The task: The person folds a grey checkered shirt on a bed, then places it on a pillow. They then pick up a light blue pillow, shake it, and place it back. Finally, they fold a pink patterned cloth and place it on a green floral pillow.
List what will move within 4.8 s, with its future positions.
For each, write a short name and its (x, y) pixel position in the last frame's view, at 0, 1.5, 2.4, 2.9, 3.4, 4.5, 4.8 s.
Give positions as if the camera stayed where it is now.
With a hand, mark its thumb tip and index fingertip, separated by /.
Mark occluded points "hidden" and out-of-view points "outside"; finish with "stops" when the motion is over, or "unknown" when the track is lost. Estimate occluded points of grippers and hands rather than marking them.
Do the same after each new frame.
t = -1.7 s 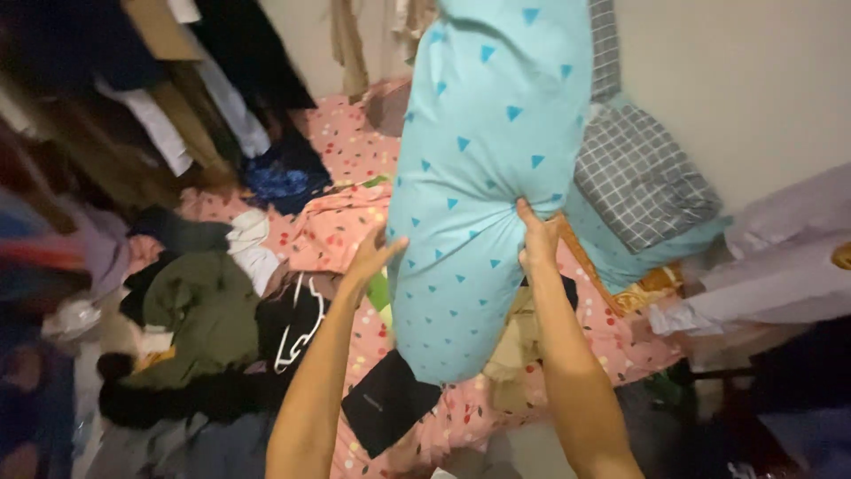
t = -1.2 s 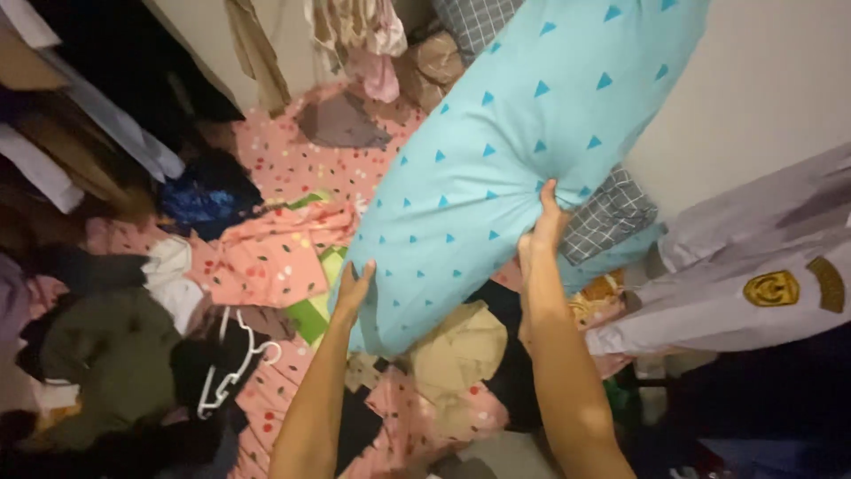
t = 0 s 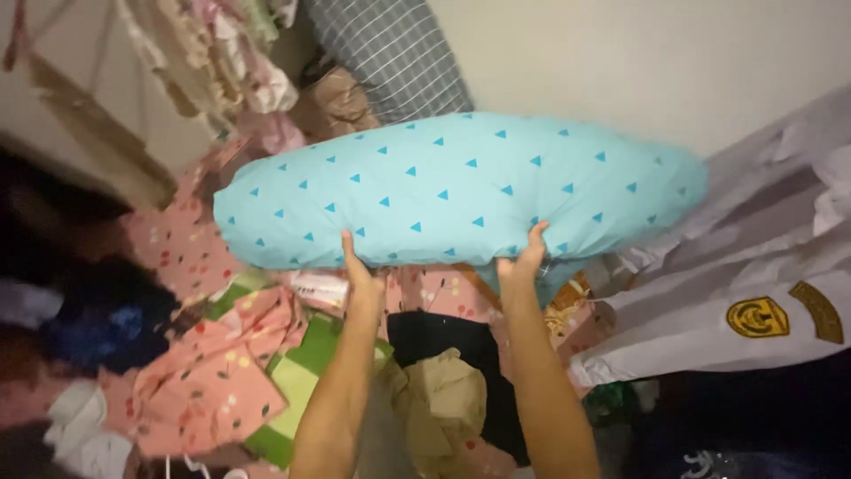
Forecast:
light blue bolster pillow with triangles: (459, 190) (534, 176) (537, 186) (502, 151) stops
left hand: (341, 221)/(358, 239) (495, 167)/(487, 136) (497, 174)/(501, 154) (487, 218)/(491, 186) (483, 244)/(481, 206) (342, 451)/(305, 406) outside
right hand: (549, 218)/(533, 210) (551, 213)/(572, 218) (540, 205)/(556, 193) (532, 234)/(551, 218) (528, 250)/(542, 229) (389, 392)/(387, 346) (317, 436)/(302, 392)

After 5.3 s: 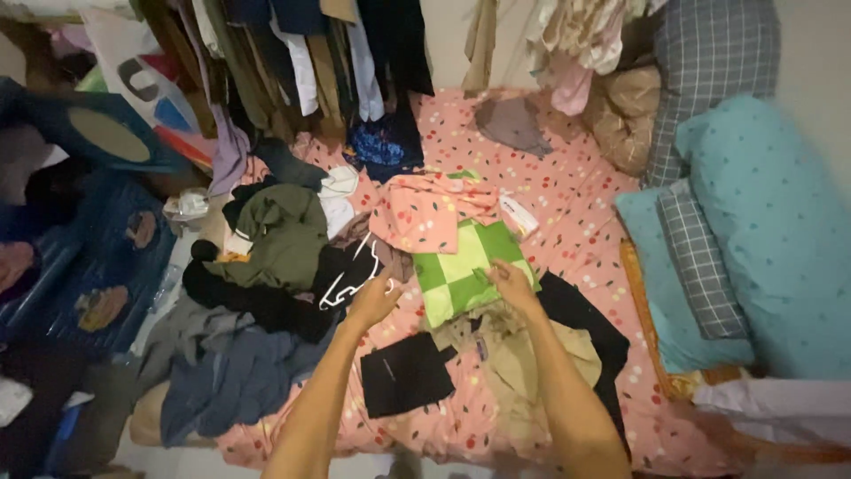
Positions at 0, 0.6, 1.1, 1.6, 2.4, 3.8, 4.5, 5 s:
pink cherry-patterned pillowcase: (428, 209) (428, 209) (428, 209) (428, 209) (478, 215) (472, 219) (419, 214) (412, 209)
left hand: (401, 288)/(393, 265) (383, 268)/(381, 249) (379, 241)/(374, 230) (366, 242)/(362, 230) (427, 209)/(422, 181) (400, 208)/(406, 208) (369, 174)/(344, 174) (360, 174)/(328, 168)
right hand: (489, 270)/(493, 257) (468, 251)/(472, 255) (440, 241)/(447, 238) (432, 232)/(437, 227) (480, 196)/(476, 174) (542, 163)/(544, 145) (554, 156)/(550, 149) (564, 131)/(546, 128)

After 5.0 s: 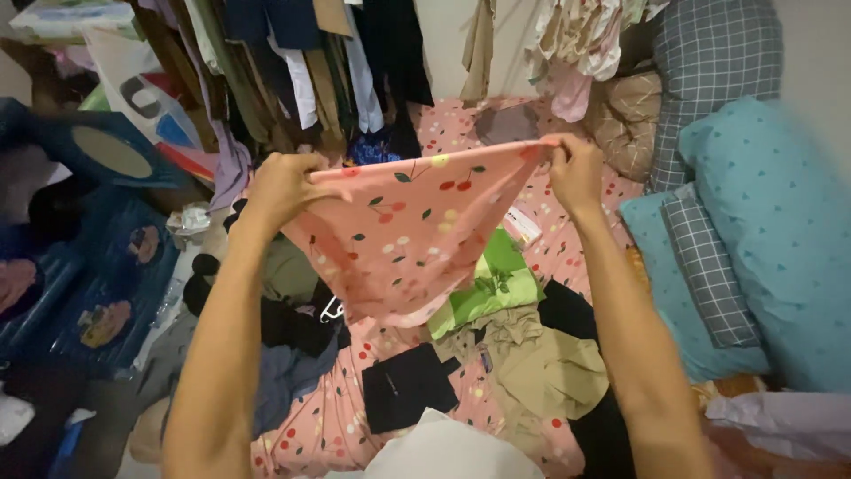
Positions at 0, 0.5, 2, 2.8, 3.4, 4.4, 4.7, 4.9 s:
pink cherry-patterned pillowcase: (406, 233) (416, 224) (377, 242) (341, 269) (446, 316) (435, 286) (422, 279) (403, 288)
left hand: (346, 194)/(314, 188) (328, 176)/(305, 194) (373, 158)/(397, 149) (243, 192)/(243, 200) (442, 290)/(436, 271) (360, 264)/(362, 252) (365, 259)/(368, 256) (363, 273)/(367, 269)
right hand: (554, 152)/(536, 149) (553, 129)/(539, 123) (408, 298)/(415, 278) (471, 271)/(474, 282) (447, 270)/(442, 274) (502, 257)/(499, 257) (482, 262)/(492, 252) (476, 293)/(474, 300)

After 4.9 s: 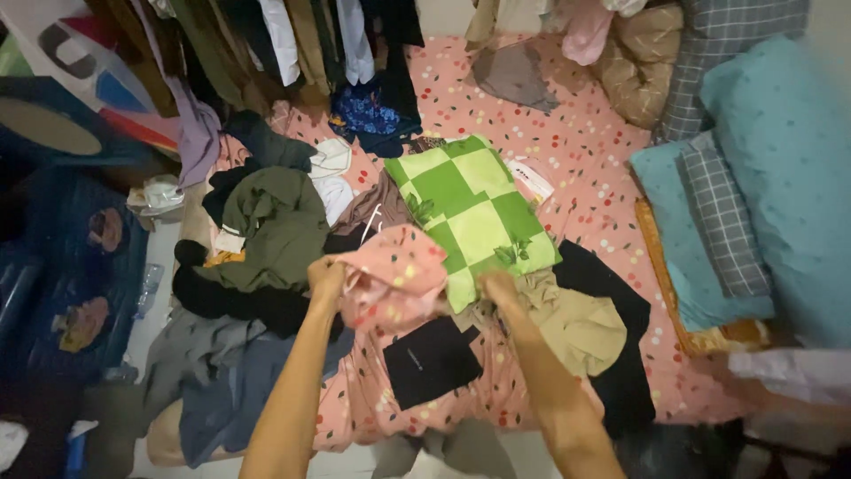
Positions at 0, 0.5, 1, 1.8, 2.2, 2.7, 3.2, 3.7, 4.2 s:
pink cherry-patterned pillowcase: (392, 277) (360, 281) (360, 268) (387, 260) (345, 331) (404, 248) (367, 288) (348, 283) (337, 310)
green checkered floral pillow: (468, 216) (468, 216) (468, 204) (568, 240) (574, 348) (529, 370) (507, 332) (488, 311) (485, 334)
left hand: (344, 265)/(349, 260) (333, 259)/(336, 256) (322, 263)/(322, 256) (358, 213)/(356, 202) (286, 185)/(291, 179) (506, 296)/(483, 236) (430, 253)/(442, 235) (423, 249)/(404, 218) (416, 253)/(403, 237)
right hand: (479, 282)/(475, 287) (461, 288)/(461, 287) (458, 281)/(461, 296) (551, 178)/(548, 189) (574, 235)/(575, 252) (503, 229)/(501, 245) (575, 203)/(581, 195) (537, 243)/(536, 215) (475, 322)/(468, 227)

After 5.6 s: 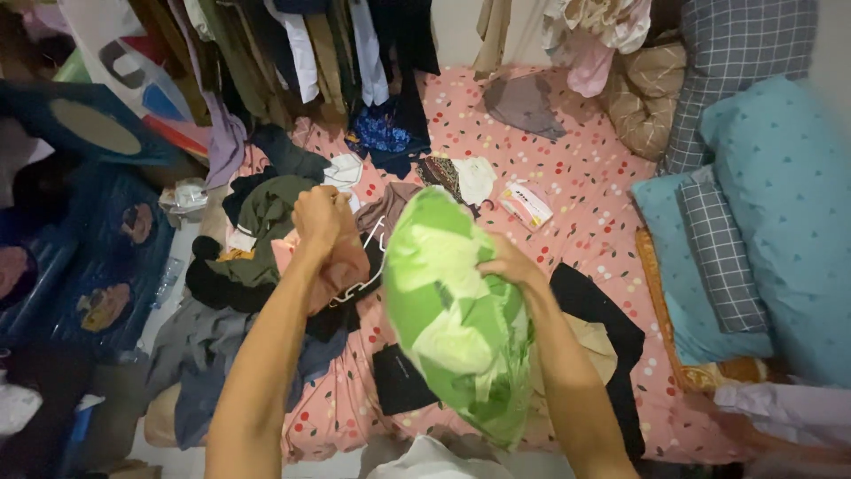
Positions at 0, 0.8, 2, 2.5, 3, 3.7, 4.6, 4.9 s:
pink cherry-patterned pillowcase: (326, 263) (406, 237) (425, 210) (434, 210) (425, 225) (432, 237) (480, 243) (480, 248)
green checkered floral pillow: (459, 313) (440, 350) (454, 322) (444, 317) (448, 335) (466, 350) (481, 377) (481, 379)
left hand: (344, 198)/(342, 203) (397, 227)/(399, 229) (376, 258)/(388, 250) (397, 270)/(382, 252) (373, 242)/(369, 242) (395, 278)/(389, 270) (418, 275)/(433, 248) (442, 279)/(460, 261)
right hand: (479, 276)/(469, 253) (435, 306)/(402, 248) (452, 250)/(470, 210) (451, 242)/(482, 228) (448, 258)/(475, 250) (477, 246)/(492, 249) (505, 258)/(543, 265) (506, 267)/(534, 268)

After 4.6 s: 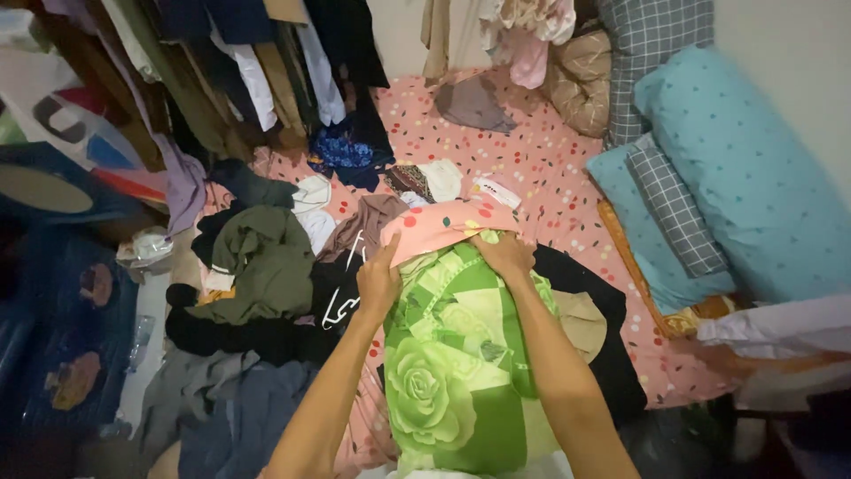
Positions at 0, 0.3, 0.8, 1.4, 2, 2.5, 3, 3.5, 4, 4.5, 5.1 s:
pink cherry-patterned pillowcase: (445, 224) (446, 228) (451, 233) (448, 230) (444, 235) (433, 233) (442, 240) (461, 233) (448, 240) (462, 243) (442, 228)
green checkered floral pillow: (465, 349) (465, 350) (475, 358) (471, 354) (473, 355) (463, 354) (469, 362) (472, 357) (477, 366) (467, 369) (485, 366)
left hand: (392, 263)/(402, 235) (415, 262)/(429, 242) (441, 263)/(451, 257) (422, 273)/(438, 267) (391, 282)/(405, 274) (433, 249)/(445, 236) (491, 271)/(493, 269) (401, 263)/(405, 253) (423, 286)/(437, 275) (419, 283)/(428, 277) (406, 255)/(413, 252)
right hand: (470, 234)/(507, 237) (473, 242)/(499, 240) (436, 274)/(439, 265) (497, 243)/(504, 244) (524, 253)/(528, 246) (510, 257)/(512, 259) (509, 256)/(526, 236) (542, 262)/(539, 242) (519, 245)/(516, 229) (531, 274)/(534, 275) (479, 268)/(485, 265)

